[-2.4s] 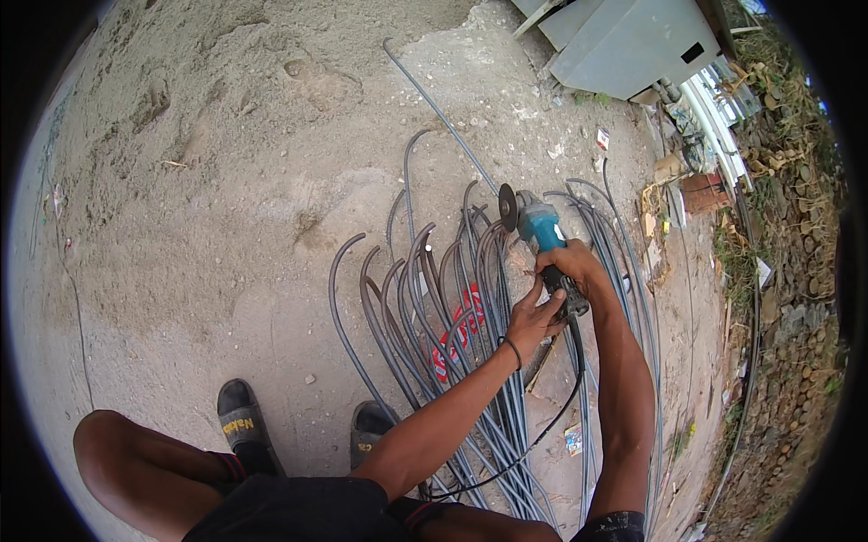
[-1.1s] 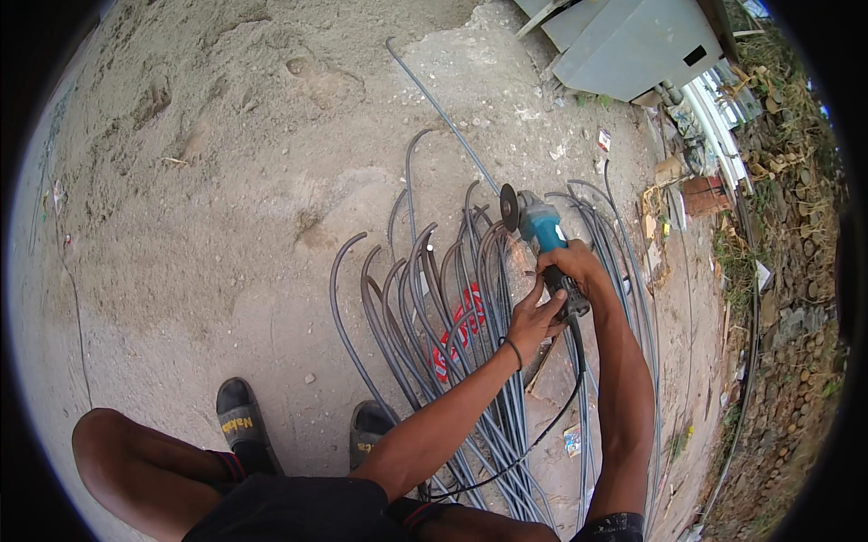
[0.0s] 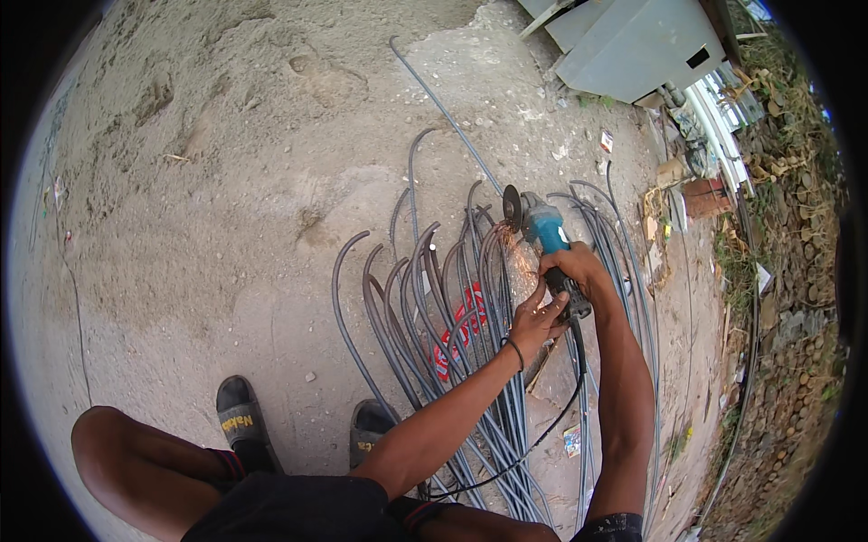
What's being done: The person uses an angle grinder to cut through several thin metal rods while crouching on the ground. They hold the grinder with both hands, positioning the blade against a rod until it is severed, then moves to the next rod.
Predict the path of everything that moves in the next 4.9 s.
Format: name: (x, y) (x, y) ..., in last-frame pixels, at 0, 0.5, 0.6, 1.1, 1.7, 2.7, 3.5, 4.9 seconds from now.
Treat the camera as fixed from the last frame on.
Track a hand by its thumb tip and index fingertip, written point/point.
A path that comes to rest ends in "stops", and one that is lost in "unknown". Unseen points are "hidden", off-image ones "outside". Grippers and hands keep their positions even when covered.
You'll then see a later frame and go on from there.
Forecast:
teal angle grinder: (548, 232) (550, 234) (549, 233) (549, 237) (550, 238) (550, 234) (640, 313) (639, 428)
hooked steel rod: hidden hidden hidden hidden hidden hidden (576, 360) (544, 362)
left hand: (565, 294)/(546, 276) (567, 297)/(547, 279) (566, 296)/(545, 279) (567, 299)/(547, 280) (567, 301)/(546, 282) (568, 295)/(547, 277) (581, 344)/(579, 332) (546, 353)/(543, 351)
right hand: (545, 267)/(551, 266) (547, 268)/(552, 267) (546, 268)/(553, 267) (547, 272)/(554, 269) (548, 273)/(553, 269) (547, 269)/(551, 266) (626, 344)/(631, 332) (621, 450)/(623, 436)

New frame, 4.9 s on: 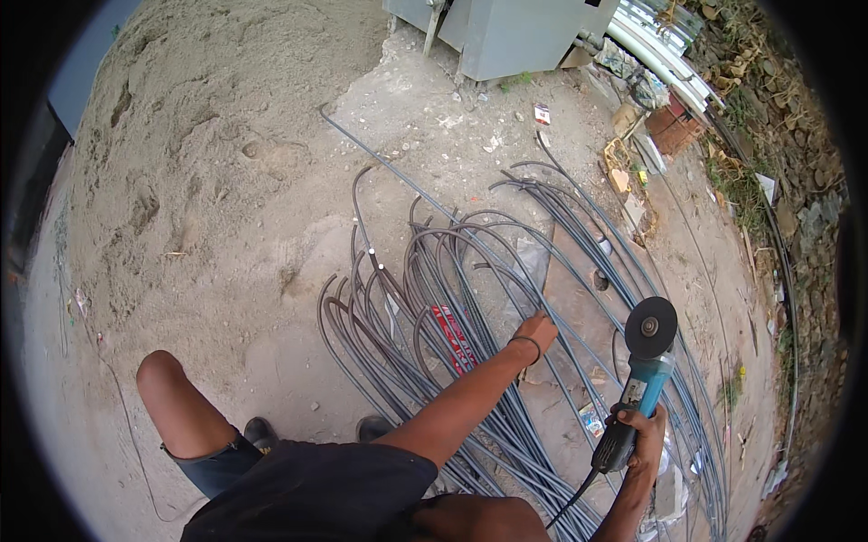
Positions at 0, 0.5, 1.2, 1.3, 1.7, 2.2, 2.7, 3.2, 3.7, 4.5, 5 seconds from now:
teal angle grinder: (642, 386) (549, 269) (461, 256) stops
left hand: (543, 337)/(541, 337) (535, 320)/(536, 313) (490, 317)/(476, 302) (492, 323)/(478, 309) (491, 325)/(478, 312) (489, 324)/(470, 307) (494, 325)/(481, 312) (492, 323)/(478, 307) (500, 323)/(486, 309) (497, 321)/(498, 317) (495, 321)/(488, 309)
right hand: (625, 414)/(628, 399) (537, 306)/(548, 289) (455, 289)/(475, 272) (457, 291)/(478, 275) (462, 290)/(481, 277) (463, 290)/(487, 275) (473, 289)/(494, 274) (469, 289)/(494, 272) stops

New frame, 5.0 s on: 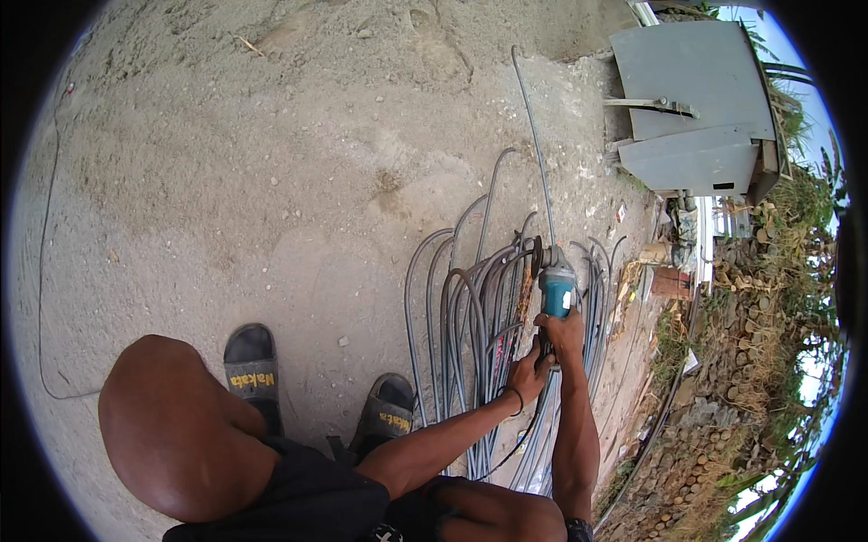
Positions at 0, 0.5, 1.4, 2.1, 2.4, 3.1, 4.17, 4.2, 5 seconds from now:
teal angle grinder: (556, 294) (557, 295) (616, 398) (595, 368) (587, 304) (571, 290) stops
hooked steel rod: hidden hidden (543, 386) (570, 387) (569, 396) stops
left hand: (550, 356)/(542, 340) (551, 357)/(539, 334) (539, 379)/(549, 367) (544, 389)/(533, 380) (576, 354)/(569, 339) (571, 344)/(564, 329) stops
right hand: (542, 319)/(557, 316) (542, 320)/(558, 317) (600, 406)/(600, 400) (581, 384)/(585, 373) (578, 329)/(580, 317) (563, 315)/(567, 306) stops

